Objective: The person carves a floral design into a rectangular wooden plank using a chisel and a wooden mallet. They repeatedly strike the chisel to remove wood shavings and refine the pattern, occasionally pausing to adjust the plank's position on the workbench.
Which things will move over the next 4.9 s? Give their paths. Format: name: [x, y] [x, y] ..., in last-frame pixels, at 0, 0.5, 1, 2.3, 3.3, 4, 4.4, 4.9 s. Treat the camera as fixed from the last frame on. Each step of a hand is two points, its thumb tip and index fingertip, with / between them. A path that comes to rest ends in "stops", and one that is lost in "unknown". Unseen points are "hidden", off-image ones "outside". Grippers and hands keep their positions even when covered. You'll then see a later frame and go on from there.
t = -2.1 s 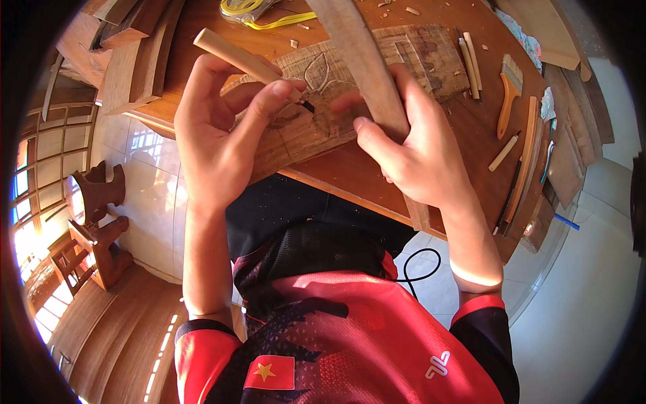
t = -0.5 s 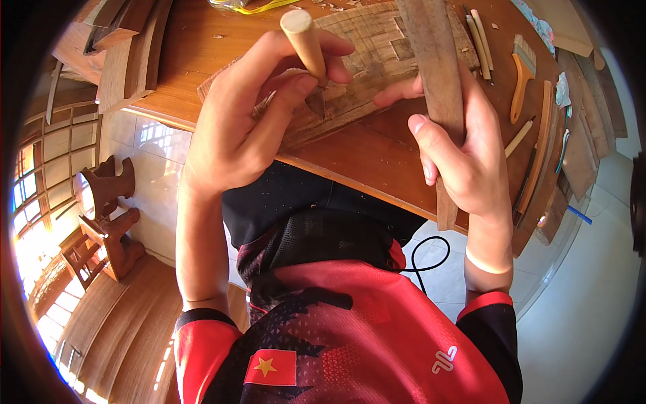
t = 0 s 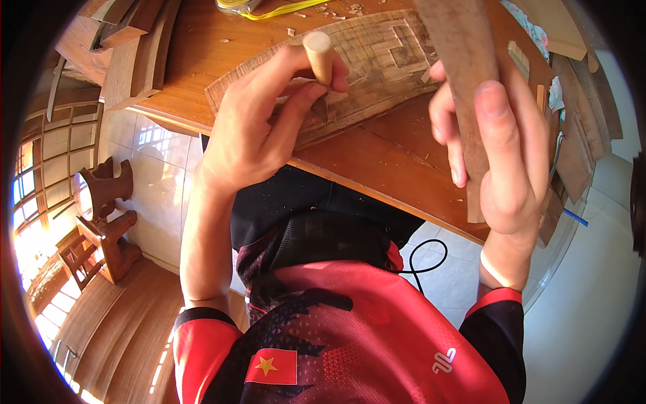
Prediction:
wooden-handled carving chisel: [321, 69] [335, 67] [333, 54] [325, 65] [332, 70] [225, 74] [226, 81] [226, 92]
long wooden stick mallet: [470, 86] [417, 82] [442, 75] [428, 79] [412, 83] [371, 73] [367, 82] [351, 83]
left hand: [310, 85]/[330, 77] [319, 79]/[337, 73] [327, 75]/[336, 71] [318, 76]/[334, 82] [322, 90]/[331, 84] [226, 74]/[237, 56] [228, 82]/[241, 62] [227, 92]/[239, 76]
right hand: [474, 85]/[428, 66] [435, 116]/[435, 99] [443, 106]/[438, 85] [436, 113]/[438, 92] [404, 125]/[429, 86] [362, 110]/[371, 77] [369, 128]/[373, 86] [377, 132]/[369, 91]

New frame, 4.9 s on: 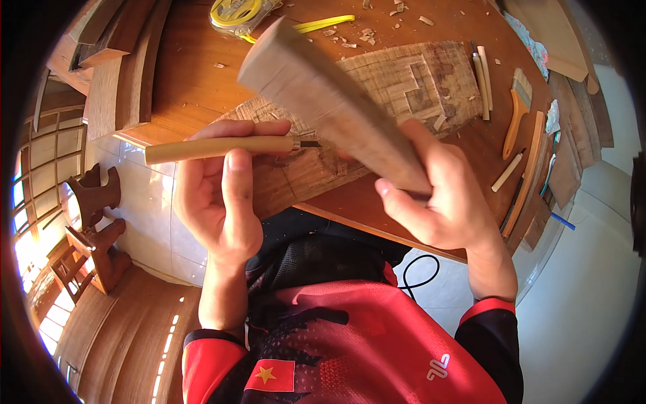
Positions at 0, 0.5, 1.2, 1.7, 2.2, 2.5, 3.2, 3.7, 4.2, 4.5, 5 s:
wooden-handled carving chisel: [230, 146] [230, 152] [234, 142] [241, 137] [234, 146] [239, 145] [245, 137] [241, 126] [225, 129] [243, 130] [233, 137]
long wooden stick mallet: [363, 129] [378, 138] [389, 134] [395, 124] [332, 144] [341, 142] [364, 124] [374, 148] [369, 157] [473, 157] [482, 144]
left hand: [233, 149]/[243, 124] [232, 156]/[240, 130] [243, 145]/[238, 110] [257, 145]/[248, 108] [243, 155]/[230, 115] [244, 148]/[235, 120] [247, 140]/[244, 115] [240, 132]/[239, 108] [244, 133]/[241, 112] [253, 138]/[245, 112] [261, 153]/[234, 118]
right hand: [389, 184]/[382, 139] [393, 213]/[396, 167] [383, 195]/[388, 155] [389, 161]/[389, 124] [363, 181]/[380, 150] [354, 181]/[375, 149] [356, 165]/[367, 128] [350, 175]/[349, 146] [359, 172]/[353, 147] [456, 174]/[446, 146] [493, 175]/[459, 144]

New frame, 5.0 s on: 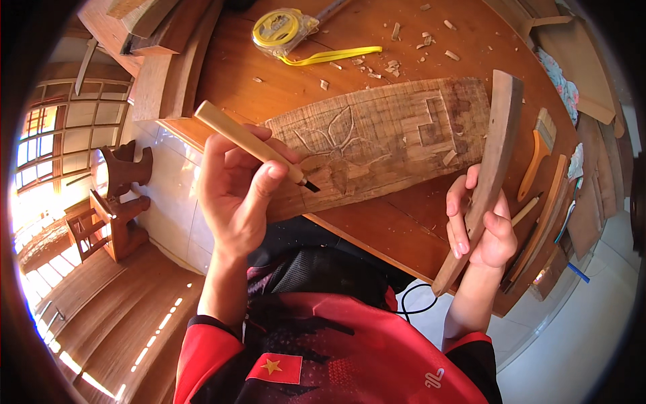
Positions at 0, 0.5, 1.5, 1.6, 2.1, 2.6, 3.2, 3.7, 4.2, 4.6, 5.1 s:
wooden-handled carving chisel: [257, 146] [311, 100] [388, 110] [385, 103] [432, 140] [435, 145] [436, 153] [433, 150] [432, 151] [431, 152] [428, 155]
long wooden stick mallet: [490, 182] [481, 180] [472, 190] [471, 191] [469, 193] [515, 211] [512, 220] [502, 219] [510, 220] [499, 217] [512, 226]
left hand: [278, 164]/[261, 130] [332, 133]/[334, 95] [381, 152]/[373, 120] [382, 141]/[378, 110] [420, 160]/[427, 129] [424, 166]/[433, 139] [427, 171]/[432, 141] [422, 164]/[428, 138] [418, 162]/[426, 140] [418, 165]/[425, 143] [420, 170]/[425, 147]
right hand: [495, 213]/[469, 180] [490, 209]/[463, 178] [475, 199]/[457, 173] [473, 200]/[456, 174] [470, 203]/[452, 177] [529, 239]/[485, 209] [522, 230]/[491, 210] [520, 218]/[486, 209] [523, 216]/[488, 212] [527, 218]/[491, 208] [524, 221]/[486, 215]

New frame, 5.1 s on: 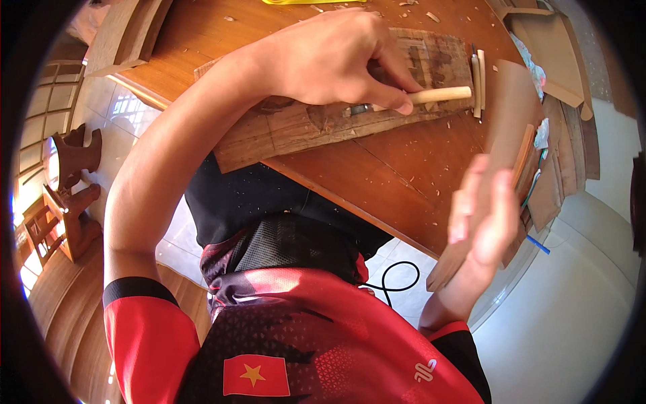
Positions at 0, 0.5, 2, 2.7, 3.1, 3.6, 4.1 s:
wooden-handled carving chisel: [414, 98] [409, 101] [399, 108] [398, 109] [281, 62] [231, 35] [233, 38]
long wooden stick mallet: [497, 177] [514, 185] [500, 187] [469, 180] [451, 166] [342, 109] [354, 107]
left hand: [407, 112]/[410, 92] [404, 114]/[406, 95] [392, 118]/[404, 106] [380, 117]/[396, 104] [276, 98]/[301, 72] [245, 52]/[258, 31] [246, 57]/[258, 39]
right hand: [509, 172]/[468, 167] [517, 172]/[485, 166] [507, 174]/[466, 175] [486, 174]/[444, 178] [440, 166]/[422, 167] [304, 142]/[348, 105] [325, 135]/[353, 106]

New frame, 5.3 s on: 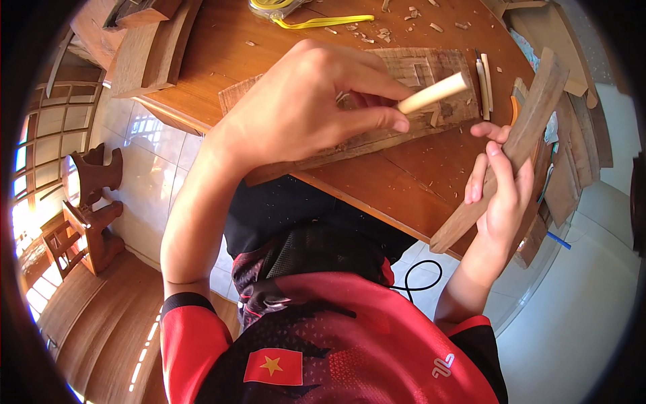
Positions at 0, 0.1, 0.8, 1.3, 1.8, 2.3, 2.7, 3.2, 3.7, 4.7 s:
wooden-handled carving chisel: [416, 101] [415, 95] [423, 95] [426, 99] [431, 102] [429, 107] [425, 109] [423, 107] [417, 109] [413, 109]
long wooden stick mallet: [513, 157] [513, 160] [508, 166] [507, 162] [545, 198] [526, 174] [485, 168] [499, 168] [509, 174] [492, 168]
left hand: [395, 124]/[396, 101] [397, 121]/[402, 99] [396, 103]/[415, 91] [400, 109]/[419, 94] [413, 113]/[433, 101] [415, 116]/[425, 108] [416, 119]/[424, 107] [411, 114]/[420, 102] [407, 120]/[410, 106] [405, 118]/[410, 107]
right hand: [497, 141]/[496, 133] [495, 150]/[493, 140] [485, 173]/[488, 159] [499, 177]/[484, 161] [559, 172]/[532, 151] [525, 168]/[493, 162] [505, 163]/[476, 160] [508, 157]/[479, 158] [508, 155]/[482, 160] [508, 152]/[477, 157]

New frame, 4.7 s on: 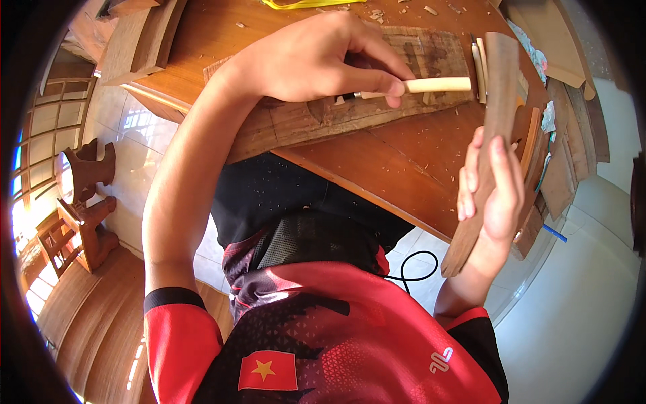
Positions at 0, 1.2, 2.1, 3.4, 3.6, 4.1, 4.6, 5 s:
wooden-handled carving chisel: [409, 87] [421, 76] [412, 82] [416, 87] [409, 88] [404, 88] [404, 95] [404, 100]
long wooden stick mallet: [492, 151] [522, 157] [476, 152] [481, 152] [496, 154] [487, 155] [485, 160] [472, 167]
left hand: [401, 96]/[406, 86] [412, 80]/[421, 76] [414, 92]/[415, 84] [408, 94]/[412, 84] [403, 96]/[408, 83] [402, 97]/[410, 84] [397, 102]/[403, 87] [391, 106]/[398, 93]
right hand: [507, 135]/[475, 140] [525, 141]/[491, 140] [499, 138]/[467, 140] [490, 146]/[461, 152] [502, 147]/[472, 149] [494, 144]/[465, 148] [488, 148]/[457, 153] [485, 158]/[454, 160]

